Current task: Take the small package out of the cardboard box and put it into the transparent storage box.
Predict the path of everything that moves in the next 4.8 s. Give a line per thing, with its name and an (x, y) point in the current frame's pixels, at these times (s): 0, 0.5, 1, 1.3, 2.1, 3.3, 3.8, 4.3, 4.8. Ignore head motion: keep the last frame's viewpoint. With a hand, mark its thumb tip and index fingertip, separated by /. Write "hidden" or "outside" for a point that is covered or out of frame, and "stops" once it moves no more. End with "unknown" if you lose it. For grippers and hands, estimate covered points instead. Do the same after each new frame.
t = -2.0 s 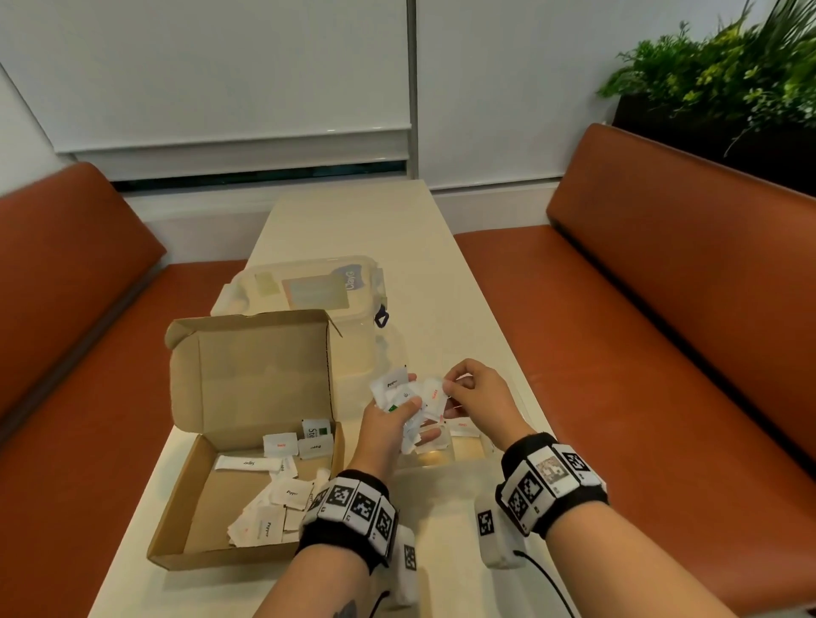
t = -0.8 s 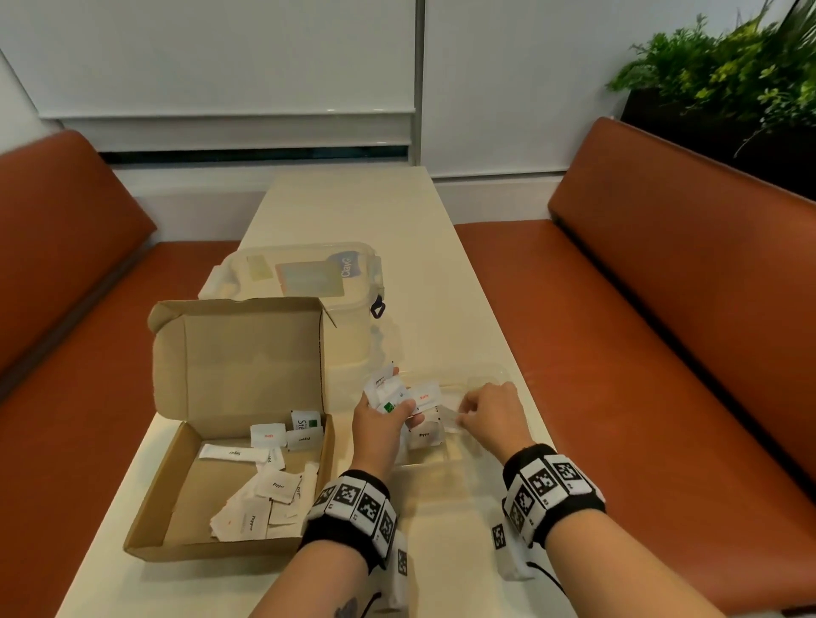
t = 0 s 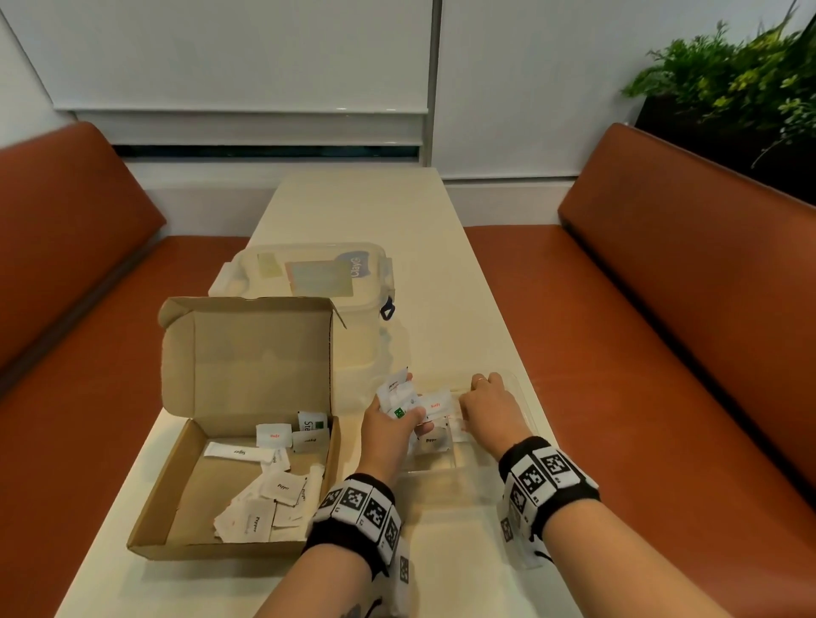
bunch of small white packets: (403, 401) (403, 402) (402, 399) (401, 399) (401, 399) (397, 399) (376, 391) (375, 391) (401, 393)
white packet with red print: (435, 404) (434, 406) (441, 409) (462, 424) (462, 419) (466, 434) hidden hidden hidden
white packet with black print: hidden hidden hidden hidden (393, 384) (433, 370) (424, 434) (424, 433) (432, 442)
stevia packet with green logo: (402, 409) (402, 409) (402, 408) (402, 407) (403, 407) (394, 400) (377, 395) (377, 395) (401, 396)
left hand: (424, 414)/(410, 374) (424, 412)/(410, 374) (425, 412)/(410, 374) (424, 412)/(410, 376) (423, 411)/(411, 378) (415, 404)/(413, 378) (393, 397)/(389, 370) (394, 398)/(389, 372) (422, 401)/(414, 368)
right hand: (473, 406)/(467, 404) (457, 400)/(457, 399) (446, 402)/(446, 402) (463, 418)/(467, 419) (466, 432)/(476, 424) (435, 366)/(437, 370) (425, 428)/(430, 427) (428, 435)/(433, 426) (424, 379)/(424, 387)

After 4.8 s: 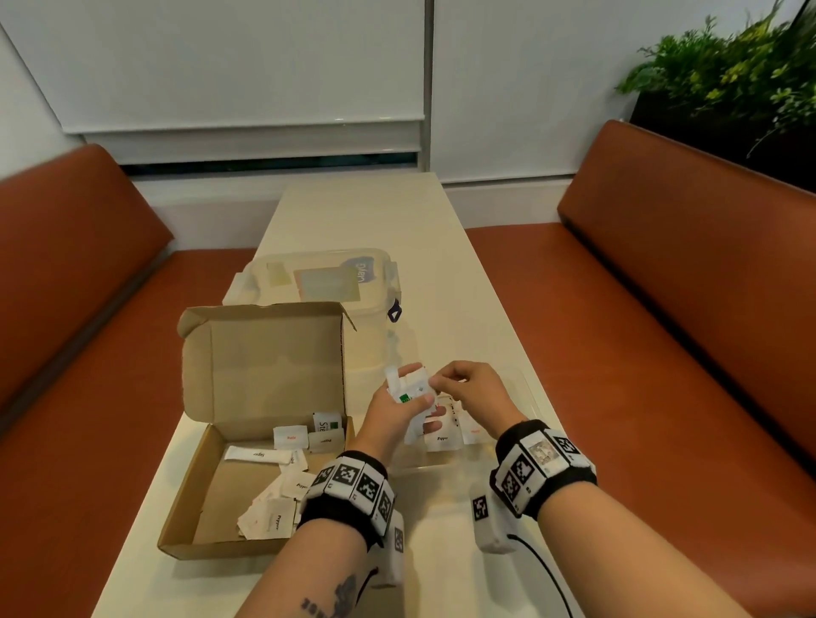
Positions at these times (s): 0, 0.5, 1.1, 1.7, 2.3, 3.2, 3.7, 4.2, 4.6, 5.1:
white packet with red print: hidden (438, 374) (459, 373) (470, 403) (470, 420) (475, 426) (475, 426) hidden hidden hidden
white packet with red print: hidden hidden hidden hidden hidden (435, 381) (442, 381) (455, 404) (469, 421) (468, 419)
left hand: (432, 398)/(423, 367) (443, 391)/(438, 369) (434, 381)/(424, 362) (432, 392)/(421, 371) (426, 394)/(412, 373) (436, 397)/(426, 377) (434, 399)/(422, 380) (436, 397)/(430, 381) (431, 402)/(422, 386) (433, 405)/(424, 389)
right hand: (433, 377)/(434, 384) (447, 368)/(449, 373) (466, 378)/(471, 364) (476, 400)/(476, 398) (474, 421)/(476, 412) (449, 368)/(450, 374) (458, 367)/(459, 373) (456, 401)/(457, 400) (473, 422)/(472, 425) (481, 422)/(478, 416)

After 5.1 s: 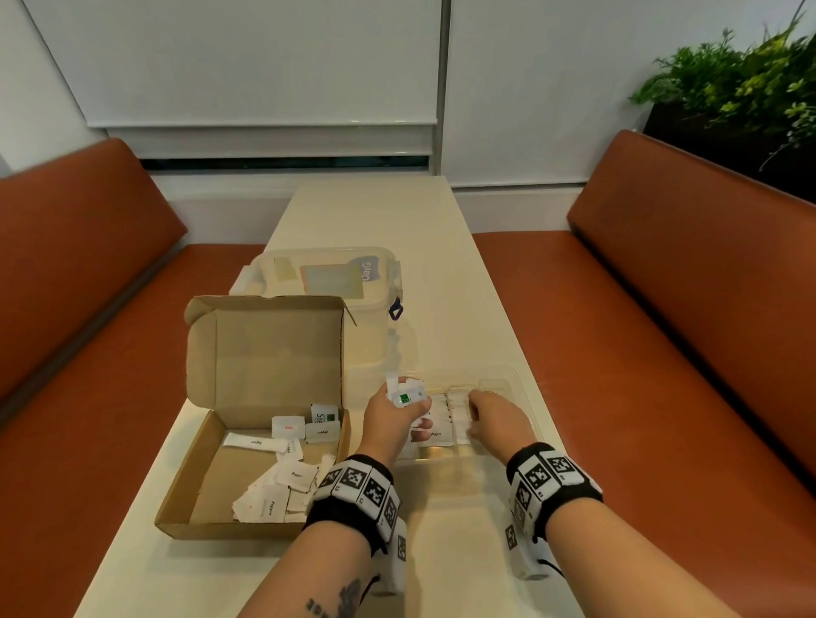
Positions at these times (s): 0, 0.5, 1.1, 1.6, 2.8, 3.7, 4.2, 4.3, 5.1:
bunch of small white packets: (408, 394) (413, 395) (435, 388) (434, 397) (423, 398) (413, 400) (408, 409) stops
stevia packet with green logo: (409, 396) (423, 399) (476, 405) (501, 419) (504, 436) (504, 436) hidden hidden hidden
white packet with red print: hidden hidden hidden (433, 388) (455, 391) (468, 418) (464, 423) (463, 424) (467, 432)
left hand: (429, 402)/(420, 386) (448, 412)/(437, 394) (459, 400)/(449, 387) (458, 398)/(447, 392) (454, 408)/(441, 392) (437, 405)/(428, 397) (419, 397)/(421, 397) (421, 397)/(421, 397) (419, 385)/(425, 396)
right hand: (476, 422)/(474, 415) (430, 398)/(439, 386) (477, 392)/(479, 385) (519, 408)/(508, 406) (467, 384)/(467, 384) (478, 410)/(478, 412) (471, 427)/(475, 419) (473, 426)/(475, 421) (423, 395)/(424, 389)

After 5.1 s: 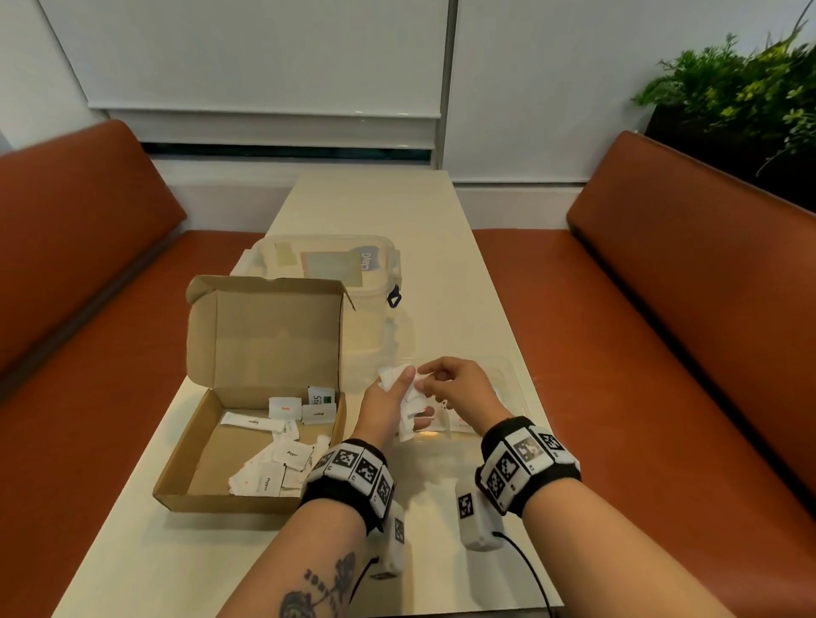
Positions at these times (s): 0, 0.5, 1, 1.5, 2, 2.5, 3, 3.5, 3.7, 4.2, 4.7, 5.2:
bunch of small white packets: (404, 392) (394, 381) (402, 383) (400, 389) (402, 393) (398, 387) (373, 372) (387, 372) (387, 372) (367, 366) (369, 372) (383, 380)
white packet with red print: (416, 387) (428, 387) (437, 372) (460, 402) (458, 410) (460, 413) (461, 417) (463, 421) (463, 421) hidden hidden hidden
long white stick packet: hidden hidden hidden hidden hidden (406, 404) (400, 389) (417, 367) (429, 385) (396, 405) (392, 418) hidden
left hand: (414, 369)/(421, 381) (417, 381)/(406, 372) (425, 386)/(414, 372) (414, 378)/(407, 373) (414, 377)/(410, 376) (402, 368)/(401, 366) (371, 359)/(370, 351) (400, 358)/(393, 355) (407, 370)/(394, 358) (367, 360)/(371, 349) (369, 364)/(372, 353) (410, 382)/(397, 368)
right hand: (418, 379)/(419, 374) (431, 375)/(430, 378) (436, 378)/(441, 375) (469, 397)/(469, 399) (468, 415)/(468, 411) (417, 382)/(435, 396) (418, 392)/(413, 386) (437, 377)/(430, 374) (422, 371)/(423, 368) (411, 399)/(407, 393) (396, 407)/(401, 392) (403, 366)/(401, 370)

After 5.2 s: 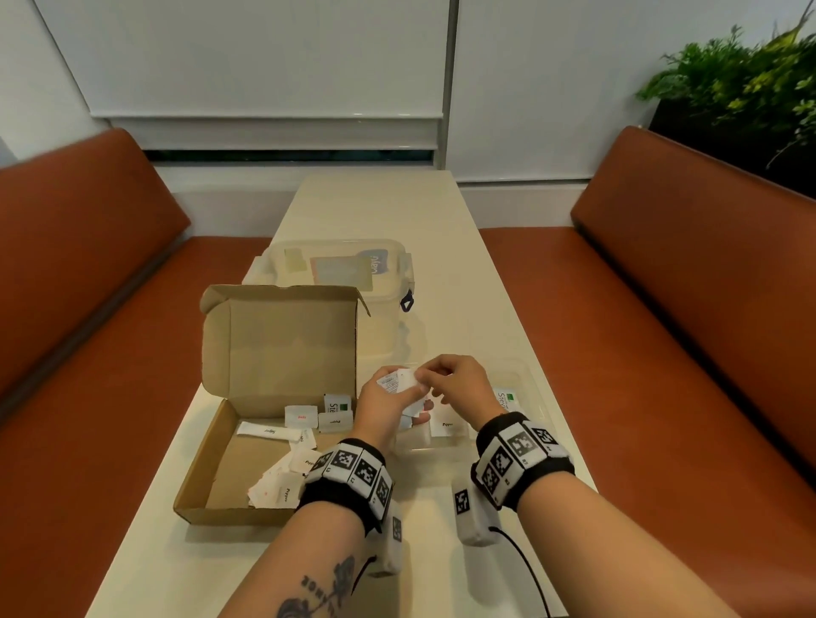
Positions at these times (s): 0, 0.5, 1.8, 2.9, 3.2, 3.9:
bunch of small white packets: (400, 386) (430, 386) (446, 385) (437, 388) stops
white packet with red print: (408, 380) (445, 383) (476, 393) (476, 414) (481, 428) (481, 428)
white packet with red print: hidden hidden hidden hidden (458, 393) (473, 403)
left hand: (428, 388)/(414, 374) (451, 384)/(440, 373) (462, 386)/(456, 373) (447, 389)/(441, 374) (457, 394)/(449, 381) (461, 399)/(454, 383)
right hand: (420, 372)/(419, 376) (456, 373)/(462, 382) (484, 385)/(481, 383) (485, 421)/(489, 418) (468, 373)/(463, 376) (472, 393)/(469, 395)

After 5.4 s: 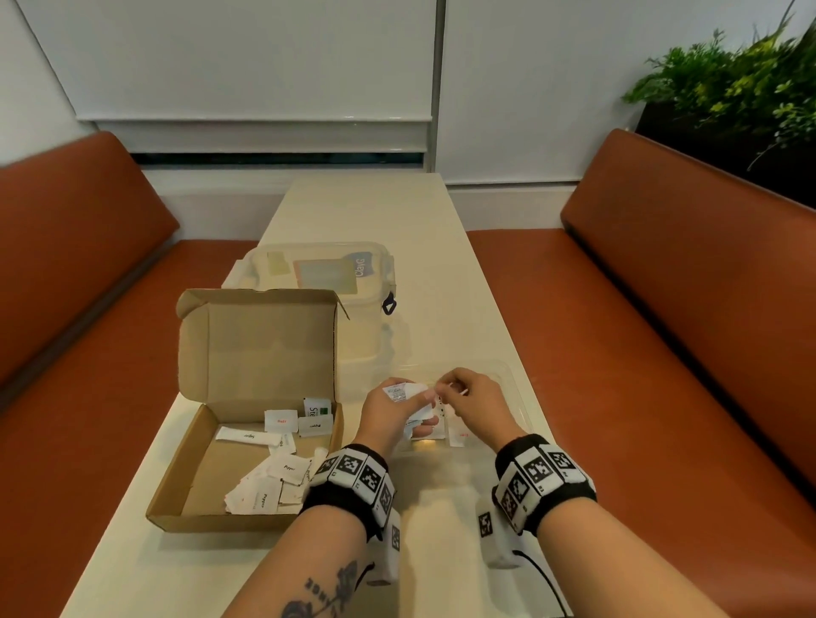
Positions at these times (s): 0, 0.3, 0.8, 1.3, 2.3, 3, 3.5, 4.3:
bunch of small white packets: (409, 398) (405, 395) (405, 389) (409, 386) (403, 391) (411, 402) (417, 403) (454, 405)
white packet with red print: (428, 396) (431, 390) (443, 387) (452, 378) (457, 418) (464, 433) stops
stevia packet with green logo: hidden hidden hidden hidden hidden hidden (425, 399) (481, 397)
left hand: (433, 395)/(418, 389) (431, 389)/(416, 387) (432, 387)/(420, 379) (435, 376)/(429, 372) (419, 383)/(419, 383) (407, 370)/(419, 382) (418, 378)/(422, 386) (471, 384)/(472, 384)
right hand: (438, 385)/(439, 392) (440, 381)/(438, 384) (451, 389)/(447, 380) (460, 357)/(463, 364) (460, 432)/(465, 429) (443, 387)/(452, 394) (422, 406)/(432, 394) (485, 400)/(481, 393)

